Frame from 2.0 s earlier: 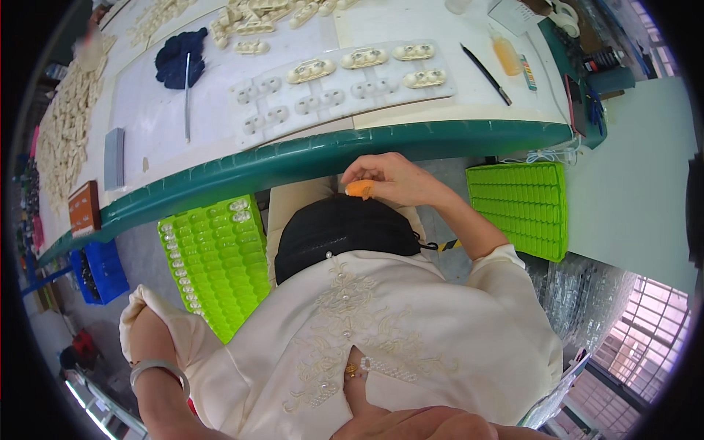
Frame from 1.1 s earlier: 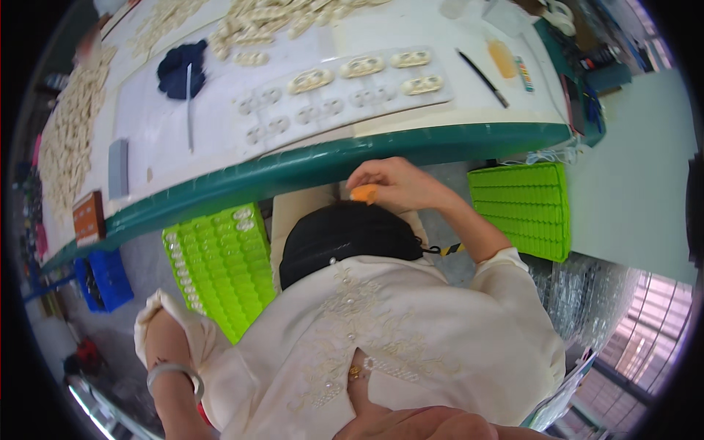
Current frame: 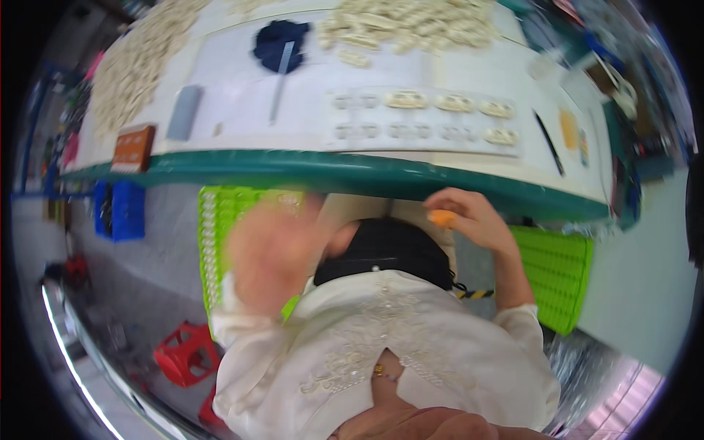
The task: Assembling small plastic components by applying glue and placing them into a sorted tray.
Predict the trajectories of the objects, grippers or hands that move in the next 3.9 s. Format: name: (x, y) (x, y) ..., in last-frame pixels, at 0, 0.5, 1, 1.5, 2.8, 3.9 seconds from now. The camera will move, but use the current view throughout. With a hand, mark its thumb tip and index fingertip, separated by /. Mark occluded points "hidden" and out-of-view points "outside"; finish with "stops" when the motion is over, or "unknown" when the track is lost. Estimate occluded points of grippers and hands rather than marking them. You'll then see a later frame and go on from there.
left hand: (293, 311)/(283, 243) (375, 199)/(364, 124) (420, 206)/(405, 130) (494, 240)/(499, 173) (516, 252)/(526, 194) (514, 249)/(533, 207)
right hand: (436, 217)/(429, 207) (486, 194)/(480, 181) (490, 205)/(487, 191) (525, 233)/(526, 219) (516, 298)/(516, 276) (502, 271)/(511, 256)

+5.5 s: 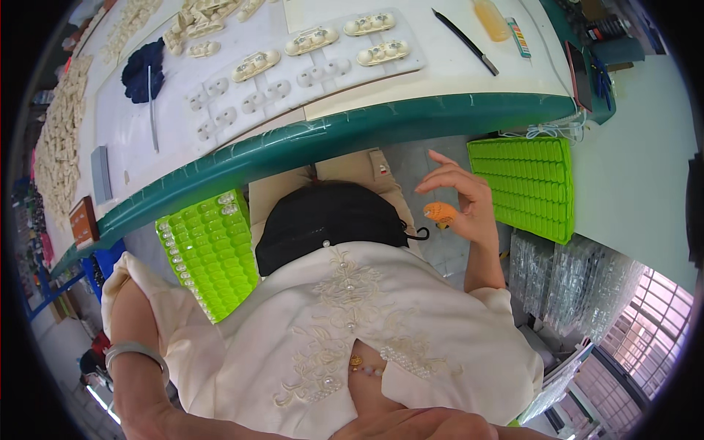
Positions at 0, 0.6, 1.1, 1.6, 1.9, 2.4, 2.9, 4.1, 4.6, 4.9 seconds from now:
left hand: outside outside outside outside outside outside outside/(255, 433) (406, 199)/(390, 125) (415, 197)/(421, 130) (413, 195)/(429, 135)
right hand: (422, 212)/(424, 191) (419, 214)/(422, 192) (414, 211)/(414, 190) (415, 207)/(417, 188) (415, 213)/(415, 193) (419, 212)/(418, 193) (417, 212)/(415, 194) (390, 277)/(404, 257) (398, 281)/(408, 261) (398, 268)/(405, 253)

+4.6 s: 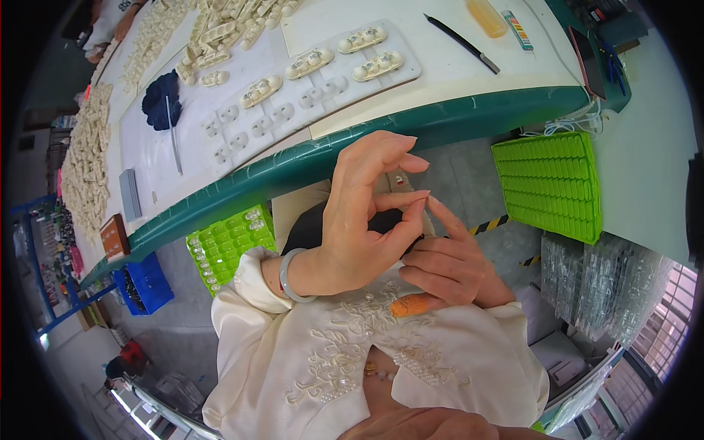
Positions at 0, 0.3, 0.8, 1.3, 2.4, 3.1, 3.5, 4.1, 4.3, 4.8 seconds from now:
cream oval plastic component: (261, 90) (261, 90) (261, 90) (261, 90) (282, 87) (252, 328) (321, 345) hidden hidden hidden
cream oval plastic component: (309, 63) (309, 63) (309, 63) (309, 63) (309, 63) (309, 63) (309, 63) (309, 63) (309, 63) (332, 57)
cream oval plastic component: (362, 40) (362, 40) (362, 40) (362, 40) (362, 40) (362, 40) (362, 40) (362, 40) (362, 40) outside
cream oval plastic component: (377, 66) (377, 66) (377, 66) (377, 66) (389, 44) (260, 230) (266, 225) hidden hidden hidden
left hand: (415, 206)/(406, 139) (413, 205)/(413, 144) (417, 206)/(427, 152) (429, 209)/(435, 143) (272, 104)/(264, 85) (260, 330)/(261, 328) (330, 339)/(339, 342) (295, 321)/(292, 326) (225, 230)/(207, 223) (328, 66)/(316, 54)
right hand: (405, 290)/(414, 269) (406, 278)/(412, 262) (404, 277)/(411, 259) (399, 292)/(406, 260) (425, 67)/(410, 46) (269, 234)/(261, 220) (273, 223)/(266, 208) (297, 158)/(290, 145) (389, 49)/(380, 19) (399, 23)/(384, 2)

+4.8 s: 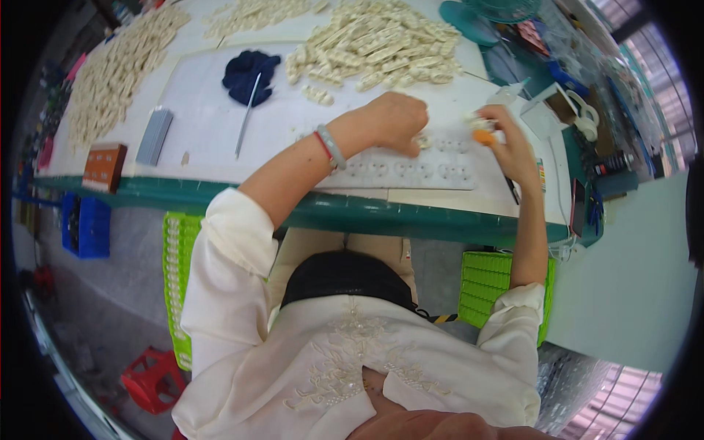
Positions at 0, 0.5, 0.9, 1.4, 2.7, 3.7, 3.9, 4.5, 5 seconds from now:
cream oval plastic component: (421, 141) (186, 288) (268, 366) (255, 363) (252, 365) hidden hidden hidden hidden
cream oval plastic component: (480, 121) (251, 265) (250, 257) (248, 262) (248, 262) hidden hidden hidden hidden
large heap of cream plastic parts: (376, 46) (376, 46) (376, 46) (376, 46) (376, 46) (377, 57) (380, 67) (393, 78) (385, 79)
left hand: (413, 146)/(408, 130) (198, 296)/(193, 288) (273, 366)/(277, 366) (267, 356)/(263, 362) (221, 359)/(213, 357) outside outside outside outside/(242, 6)
right hand: (480, 144)/(480, 124) (272, 268)/(268, 248) (262, 261)/(259, 242) (282, 234)/(286, 228) (432, 201)/(362, 202) (393, 5)/(399, 0) (386, 1)/outside (407, 23)/(412, 33) (402, 31)/(407, 32)

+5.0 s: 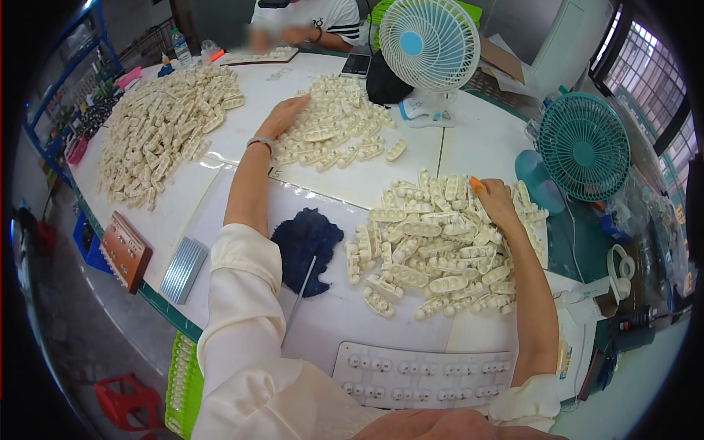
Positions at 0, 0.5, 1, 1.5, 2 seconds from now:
large heap of cream plastic parts: (445, 242) (440, 245) (447, 242) (442, 251) (456, 264)
small heap of cream plastic parts: (330, 124) (386, 183) (396, 193) hidden hidden
left hand: (310, 98)/(307, 104) (439, 150)/(434, 148) (486, 172)/(476, 161) (460, 213)/(441, 198) (415, 330)/(409, 316)
right hand: (475, 191)/(478, 187) (473, 204)/(473, 193) (512, 210)/(519, 198) (475, 221)/(476, 207) (437, 304)/(439, 285)

